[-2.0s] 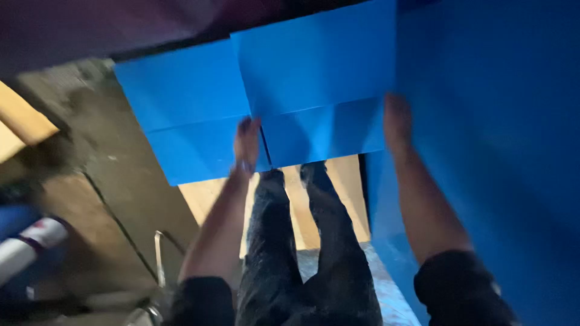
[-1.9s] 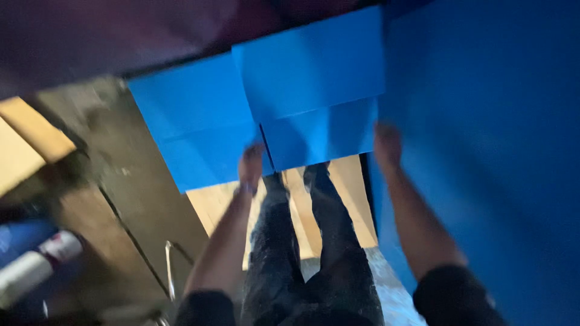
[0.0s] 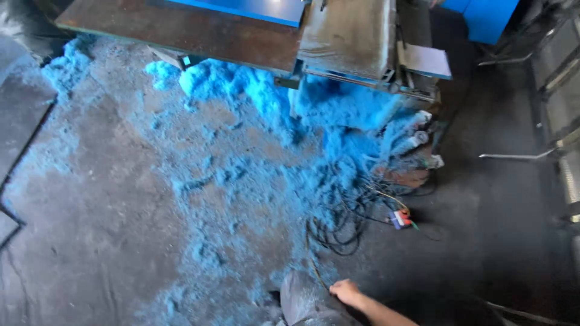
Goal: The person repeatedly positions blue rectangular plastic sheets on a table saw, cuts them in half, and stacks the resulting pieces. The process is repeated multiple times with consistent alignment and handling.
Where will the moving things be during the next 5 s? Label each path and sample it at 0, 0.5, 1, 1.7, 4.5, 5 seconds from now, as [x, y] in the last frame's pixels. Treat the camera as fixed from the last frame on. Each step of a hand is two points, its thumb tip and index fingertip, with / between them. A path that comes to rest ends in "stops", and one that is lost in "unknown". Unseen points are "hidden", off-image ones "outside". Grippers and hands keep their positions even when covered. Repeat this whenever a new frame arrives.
long blue plastic sheet: [237, 7] [237, 7] [237, 7] [237, 7] [310, 45] [334, 29]
right hand: [329, 288]/[331, 291] [285, 163]/[289, 171] [239, 79]/[243, 87] outside outside/[413, 8] [420, 16]/[432, 17]

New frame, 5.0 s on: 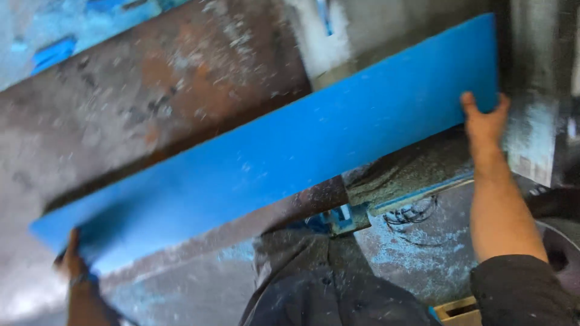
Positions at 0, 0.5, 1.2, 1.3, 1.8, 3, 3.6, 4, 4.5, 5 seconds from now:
long blue plastic sheet: [281, 152] [305, 140] [310, 124] [312, 120] [310, 115] [257, 105] [262, 112] stops
left hand: [76, 227]/[75, 234] [108, 213]/[97, 227] [109, 203]/[102, 216] [111, 202]/[97, 218] [111, 208]/[99, 227] [252, 157]/[219, 125] [252, 168]/[215, 129] [253, 166]/[213, 127] [253, 166]/[211, 129] [254, 167]/[210, 132]
right hand: [461, 97]/[489, 89] [481, 96]/[509, 87] [475, 91]/[517, 77] [474, 85]/[519, 72] [470, 73]/[516, 58] [371, 106]/[382, 60] [384, 111]/[399, 63] [381, 108]/[398, 61] stops

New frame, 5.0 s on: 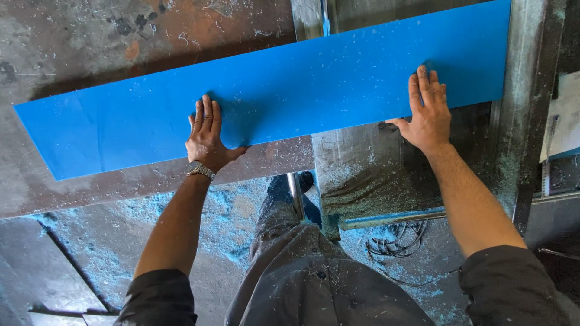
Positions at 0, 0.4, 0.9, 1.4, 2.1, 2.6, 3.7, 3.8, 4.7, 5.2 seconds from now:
long blue plastic sheet: [272, 93] [273, 91] [267, 89] [271, 88] [273, 86] [265, 83] [273, 77] [270, 76] [271, 68] [271, 68]
left hand: [249, 148]/[214, 102] [251, 145]/[217, 102] [251, 140]/[215, 97] [250, 142]/[216, 96] [253, 138]/[217, 96] [249, 137]/[213, 90] [253, 130]/[214, 86] [248, 130]/[211, 86] [244, 127]/[205, 79] [244, 129]/[206, 79]
right hand: [388, 120]/[414, 76] [390, 114]/[416, 72] [390, 114]/[419, 69] [393, 114]/[421, 71] [393, 112]/[423, 67] [394, 110]/[422, 63] [397, 103]/[428, 55] [397, 102]/[427, 55] [401, 95]/[426, 47] [398, 100]/[429, 48]

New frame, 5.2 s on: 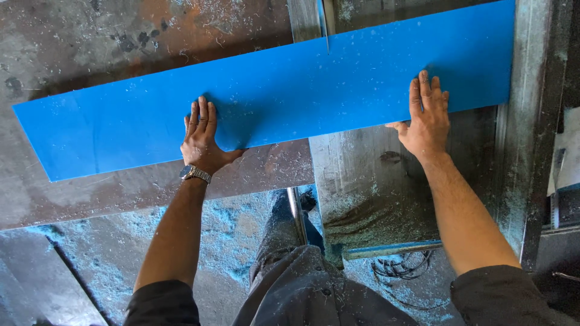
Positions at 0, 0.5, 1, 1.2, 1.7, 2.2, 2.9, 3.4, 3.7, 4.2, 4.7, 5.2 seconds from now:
long blue plastic sheet: [272, 95] [275, 92] [274, 90] [274, 89] [274, 85] [273, 80] [277, 78] [273, 79] [271, 76] [270, 76] [191, 89] [187, 77]
short blue plastic piece: hidden hidden hidden hidden hidden hidden hidden hidden hidden hidden [422, 47] outside
left hand: [245, 150]/[211, 103] [244, 149]/[211, 101] [244, 148]/[209, 98] [244, 145]/[209, 98] [242, 143]/[207, 94] [241, 138]/[206, 91] [243, 135]/[205, 88] [247, 138]/[208, 89] [246, 138]/[207, 88] [244, 134]/[205, 85] [241, 125]/[207, 77] [230, 117]/[205, 77]
right hand: [390, 126]/[417, 80] [390, 122]/[417, 79] [389, 121]/[417, 75] [390, 120]/[418, 74] [388, 115]/[417, 71] [389, 109]/[416, 63] [383, 108]/[411, 60] [390, 105]/[417, 64] [390, 99]/[417, 56] [387, 100]/[415, 57] [400, 82]/[422, 38] [451, 79]/[465, 56]

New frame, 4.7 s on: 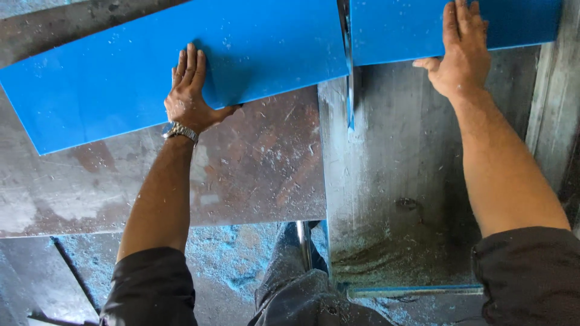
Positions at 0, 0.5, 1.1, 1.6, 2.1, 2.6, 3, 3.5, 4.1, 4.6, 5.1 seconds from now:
long blue plastic sheet: [181, 63] [177, 49] [169, 55] [146, 100] [222, 107] [329, 75] [338, 78] [345, 76] [352, 67] [331, 66] [333, 64]
short blue plastic piece: [451, 20] outside hidden hidden hidden hidden hidden hidden hidden hidden hidden
left hand: [237, 104]/[198, 50] [225, 95]/[196, 50] outside [256, 103]/[244, 82] [157, 112]/[126, 102] [234, 104]/[205, 85] [205, 95]/[175, 97] [200, 91]/[176, 95] [204, 91]/[170, 91] [244, 136]/[220, 92] [239, 135]/[218, 84]
right hand: [420, 62]/[453, 8] [481, 61]/[503, 33] [393, 209]/[411, 195] [301, 170]/[304, 178] [384, 166]/[378, 165] [514, 131]/[496, 133] [460, 114]/[450, 118] [462, 103]/[459, 113] [467, 97]/[461, 112] [396, 107]/[415, 54] [396, 110]/[416, 57]

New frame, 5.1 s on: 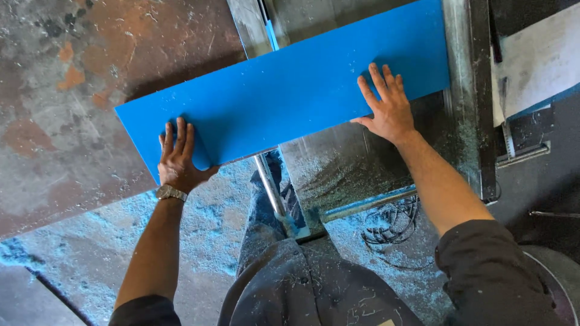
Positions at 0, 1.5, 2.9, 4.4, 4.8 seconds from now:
long blue plastic sheet: [292, 93] [294, 83] [291, 78] [284, 70] [284, 66]
left hand: [217, 168]/[190, 125] [216, 158]/[184, 114] [213, 157]/[179, 115] [207, 154]/[172, 112] [207, 150]/[170, 107]
right hand: [353, 123]/[359, 79] [357, 119]/[365, 73] [354, 113]/[362, 65] [352, 103]/[355, 50] [351, 99]/[355, 47]

